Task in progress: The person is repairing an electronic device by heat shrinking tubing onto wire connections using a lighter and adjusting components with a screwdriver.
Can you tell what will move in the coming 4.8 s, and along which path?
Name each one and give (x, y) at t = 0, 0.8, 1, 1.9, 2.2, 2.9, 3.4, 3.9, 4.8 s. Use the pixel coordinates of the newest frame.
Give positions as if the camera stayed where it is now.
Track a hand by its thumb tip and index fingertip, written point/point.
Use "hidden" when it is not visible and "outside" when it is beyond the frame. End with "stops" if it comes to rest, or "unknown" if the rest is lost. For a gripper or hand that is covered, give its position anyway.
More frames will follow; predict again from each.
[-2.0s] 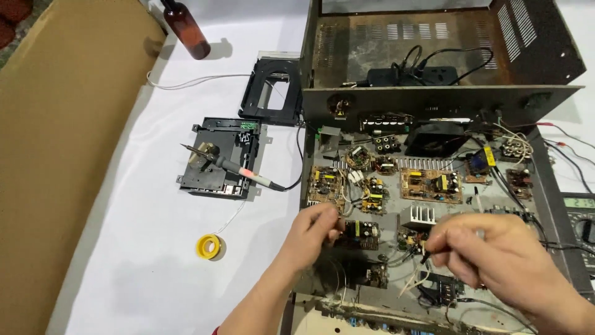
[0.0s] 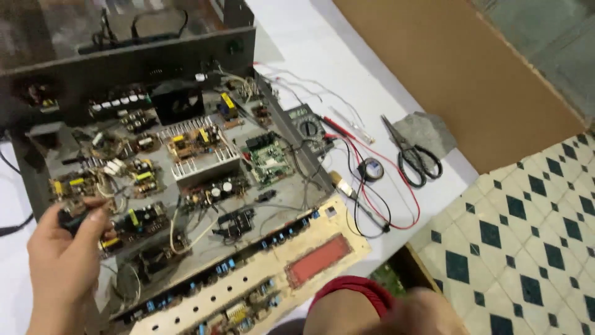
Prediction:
teal lighter: (76, 219) (81, 222) (89, 219) (59, 205) (56, 225) (28, 228) outside outside outside
thin translucent grey stick: hidden (267, 226) (266, 230) (152, 197) (92, 180) (96, 158) (99, 142) hidden hidden
left hand: (103, 211)/(99, 201) (104, 211)/(106, 208) (115, 211)/(116, 206) (74, 209)/(74, 181) (32, 196)/(70, 196) outside/(39, 214) outside unknown

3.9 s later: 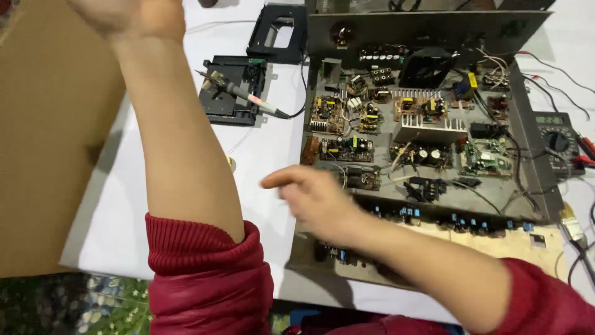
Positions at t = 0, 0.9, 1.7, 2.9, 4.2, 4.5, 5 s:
teal lighter: (225, 92) (182, 118) (207, 114) (204, 162) (191, 169) (144, 204) (120, 194)
left hand: outside (140, 100)/(169, 107) (167, 92)/(198, 100) (191, 132)/(205, 146) (173, 145)/(190, 155) (116, 191)/(136, 195) (87, 180)/(110, 182)
right hand: (285, 189)/(267, 185) outside outside outside outside outside outside

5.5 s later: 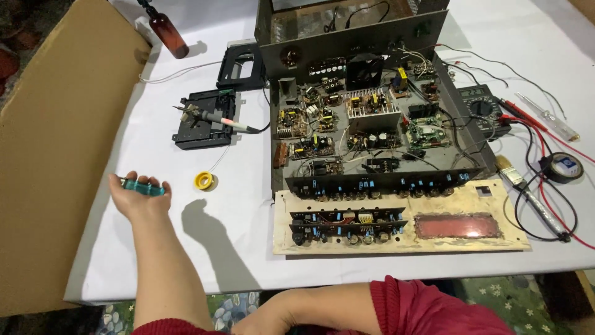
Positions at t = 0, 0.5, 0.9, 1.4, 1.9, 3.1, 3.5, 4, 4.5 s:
teal lighter: (142, 187) (154, 157) (174, 157) (186, 138) (251, 115) hidden (170, 104) (185, 141) (202, 125)
left hand: (115, 178)/(132, 179) (118, 146)/(143, 144) (135, 147)/(159, 145) (148, 127)/(177, 129) (239, 111)/(254, 103) (46, 125)/(40, 109) (156, 88)/(157, 94) (182, 131)/(182, 133) (198, 114)/(200, 117)

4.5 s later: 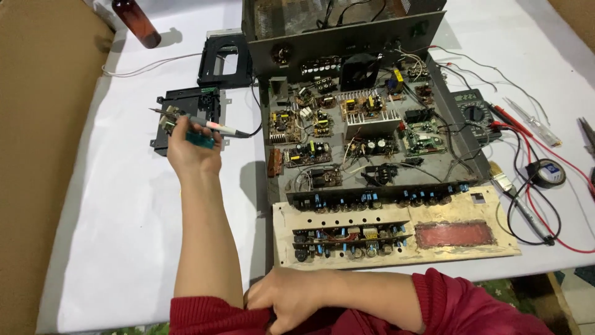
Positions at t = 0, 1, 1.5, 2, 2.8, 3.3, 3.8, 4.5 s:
teal lighter: (191, 134) (241, 140) (265, 141) (316, 150) (304, 145) (307, 148) (305, 149) (305, 154)
thin translucent grey stick: hidden hidden hidden (376, 132) (318, 113) (317, 120) (322, 123) (326, 147)
left hand: (186, 123)/(188, 126) (240, 126)/(241, 124) (269, 131)/(271, 123) (316, 131)/(326, 134) (299, 125)/(312, 143) (298, 129)/(316, 144) (297, 127)/(312, 144) (302, 164)/(306, 145)
right hand: outside/(263, 325) (262, 299)/(266, 299) (353, 222)/(325, 214) (400, 102)/(380, 101) (328, 114)/(322, 107) (330, 124)/(322, 116) (336, 126)/(330, 118) (323, 158)/(337, 153)

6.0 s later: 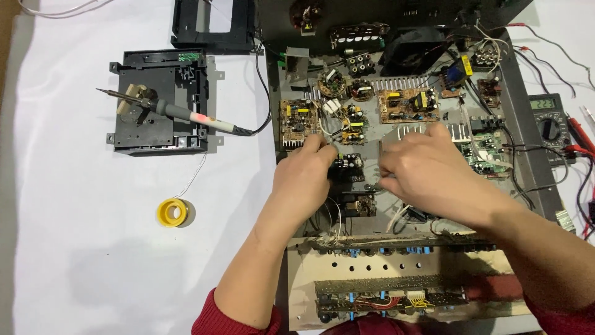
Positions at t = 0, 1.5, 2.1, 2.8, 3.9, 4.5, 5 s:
teal lighter: hidden (357, 193) (352, 175) (348, 164) (343, 154) stops
thin translucent grey stick: (380, 156) hidden hidden (371, 165) hidden hidden hidden
left hand: (317, 183)/(328, 166) (338, 194)/(347, 191) (338, 186)/(347, 180) (343, 172)/(350, 159) (350, 158)/(335, 137) stops
right hand: (379, 183)/(391, 178) (386, 174)/(384, 166) (384, 173)/(382, 168) (377, 165)/(365, 153) (369, 178)/(384, 191) (369, 178)/(387, 190) (372, 179)/(378, 186)

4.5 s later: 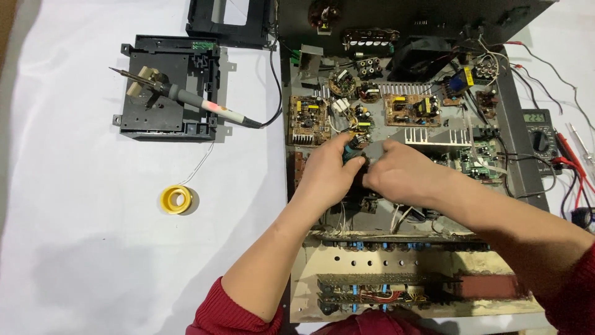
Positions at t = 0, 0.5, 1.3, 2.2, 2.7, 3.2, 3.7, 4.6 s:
teal lighter: (352, 151) (352, 149) (367, 163) (367, 199) (367, 197) (358, 167) (339, 140) (340, 140)
thin translucent grey stick: hidden hidden hidden hidden hidden (388, 159) (372, 147) hidden
left hand: (360, 157)/(347, 135) (360, 155)/(345, 134) (361, 175)/(365, 160) (348, 207)/(366, 195) (349, 207)/(363, 196) (358, 188)/(361, 180) (361, 148)/(354, 139) (367, 148)/(358, 141)
right hand: (371, 177)/(388, 190) (375, 178)/(380, 185) (376, 183)/(388, 184) (376, 175)/(387, 185) (377, 173)/(382, 182) (397, 157)/(396, 155) (383, 149)/(380, 146) (364, 160)/(369, 154)

